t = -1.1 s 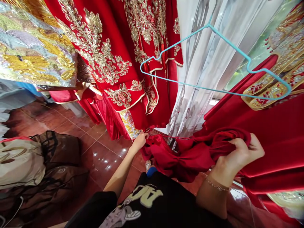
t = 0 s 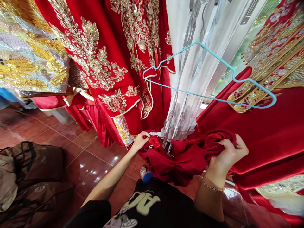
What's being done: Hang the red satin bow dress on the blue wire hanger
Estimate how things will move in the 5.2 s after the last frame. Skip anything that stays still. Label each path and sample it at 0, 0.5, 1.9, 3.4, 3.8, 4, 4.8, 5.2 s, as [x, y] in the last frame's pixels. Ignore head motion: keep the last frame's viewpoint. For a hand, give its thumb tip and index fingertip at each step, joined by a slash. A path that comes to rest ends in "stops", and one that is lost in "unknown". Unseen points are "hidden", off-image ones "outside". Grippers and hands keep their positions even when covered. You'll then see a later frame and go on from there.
red satin bow dress: [183, 158] [182, 160] [180, 166] [179, 166] [173, 169] [170, 169] stops
left hand: [149, 140]/[149, 139] [154, 136]/[155, 129] [181, 142]/[180, 144] [169, 129]/[166, 139] [178, 128]/[172, 138] [176, 130]/[170, 139] [172, 135]/[169, 142] [173, 137]/[173, 143]
right hand: [223, 140]/[225, 145] [222, 140]/[222, 141] [194, 145]/[197, 143] [207, 150]/[211, 148] [181, 147]/[177, 139] [174, 143]/[173, 143] [176, 152]/[171, 141] [186, 144]/[178, 138]

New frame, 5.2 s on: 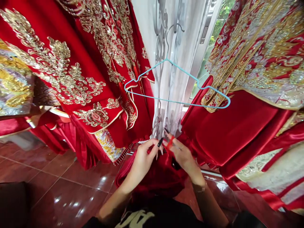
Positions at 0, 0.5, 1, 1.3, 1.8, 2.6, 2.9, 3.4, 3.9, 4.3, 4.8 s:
red satin bow dress: [159, 176] [178, 164] [172, 153] [172, 155] [164, 153] [162, 150] [158, 148] [159, 149] [162, 149] [164, 148] [160, 149]
blue wire hanger: [170, 84] [170, 84] [170, 84] [170, 84] [161, 80] [170, 82] stops
left hand: [157, 143]/[158, 149] [125, 142]/[128, 139] [114, 141]/[107, 136] [120, 142]/[120, 132] [125, 142]/[127, 129] [118, 109]/[120, 82] [114, 107]/[101, 76] [125, 73]/[129, 56] [132, 135]/[143, 131] [136, 148]/[129, 148] [112, 127]/[112, 122]
right hand: [171, 148]/[163, 144] [232, 110]/[230, 99] [226, 92]/[223, 88] [216, 92]/[213, 93] [191, 87]/[192, 82] [206, 81]/[216, 81] [204, 82]/[212, 82] [202, 85]/[211, 85] unknown

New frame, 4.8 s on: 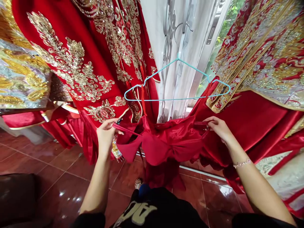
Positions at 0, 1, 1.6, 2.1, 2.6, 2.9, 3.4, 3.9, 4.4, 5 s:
red satin bow dress: [164, 147] [163, 144] [172, 141] [178, 139] [171, 140] [171, 136] [172, 134] [177, 132] stops
left hand: [118, 123]/[118, 118] [137, 81]/[119, 54] [146, 84]/[146, 87] [147, 85]/[147, 89] [144, 84]/[143, 77] [138, 111]/[137, 114] [128, 78]/[119, 88] [156, 65]/[148, 72] [148, 81]/[157, 72] [210, 94]/[221, 78]
right hand: [205, 125]/[203, 123] [211, 132]/[223, 124] unknown

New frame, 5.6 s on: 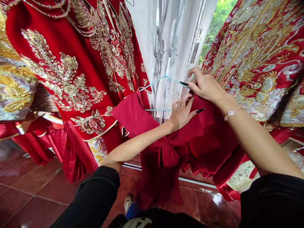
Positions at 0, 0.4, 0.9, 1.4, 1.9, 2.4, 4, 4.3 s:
red satin bow dress: [165, 144] [164, 143] [158, 148] [157, 146] [156, 143] [155, 145] [155, 137] [154, 137]
blue wire hanger: [166, 95] [164, 95] [165, 95] [163, 94] [162, 95] [164, 96] [158, 92] [156, 93]
left hand: [198, 109]/[195, 98] [140, 99]/[141, 87] [127, 97]/[124, 91] [124, 90]/[121, 95] [119, 92]/[116, 100] [132, 89]/[129, 92] [129, 105]/[130, 113] [132, 105]/[130, 110]
right hand: [182, 84]/[184, 75] [174, 87]/[166, 79] [136, 101]/[135, 102] [132, 100]/[129, 100] [122, 100]/[125, 101] [132, 106]/[136, 108] [194, 105]/[184, 107] [194, 105]/[189, 109]

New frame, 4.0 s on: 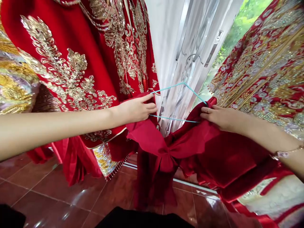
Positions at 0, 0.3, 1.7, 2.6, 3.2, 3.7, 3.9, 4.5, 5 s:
red satin bow dress: [167, 149] [165, 148] [169, 151] [171, 153] [166, 201] [160, 191] [165, 199] [163, 201] [158, 196]
blue wire hanger: [181, 103] [176, 103] [186, 107] [191, 112] stops
left hand: [140, 111]/[142, 120] [144, 111]/[141, 116] [143, 112]/[137, 112] [119, 112]/[108, 119] [151, 165]/[147, 175] [146, 155]/[142, 154] [170, 168]/[170, 164] [178, 179]/[174, 173] [163, 161]/[159, 166]
right hand: [211, 116]/[198, 117] [211, 116]/[203, 118] [210, 114]/[200, 113] [223, 121]/[228, 120] [198, 167]/[191, 172] [196, 167]/[191, 171] [186, 170]/[182, 173] [175, 173]/[175, 169] [171, 172]/[168, 164]

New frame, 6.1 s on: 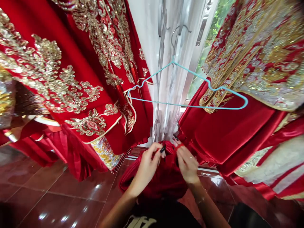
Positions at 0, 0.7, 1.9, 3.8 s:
red satin bow dress: [162, 176] [178, 159] [154, 153] [169, 156]
blue wire hanger: [179, 87] [179, 87] [174, 86] [171, 86]
left hand: [161, 148]/[163, 151] [124, 147]/[115, 132] [112, 100]/[95, 67] [136, 184]/[145, 171]
right hand: [182, 151]/[175, 145] [228, 94]/[234, 86] [204, 82]/[204, 82] [213, 92]/[217, 75]

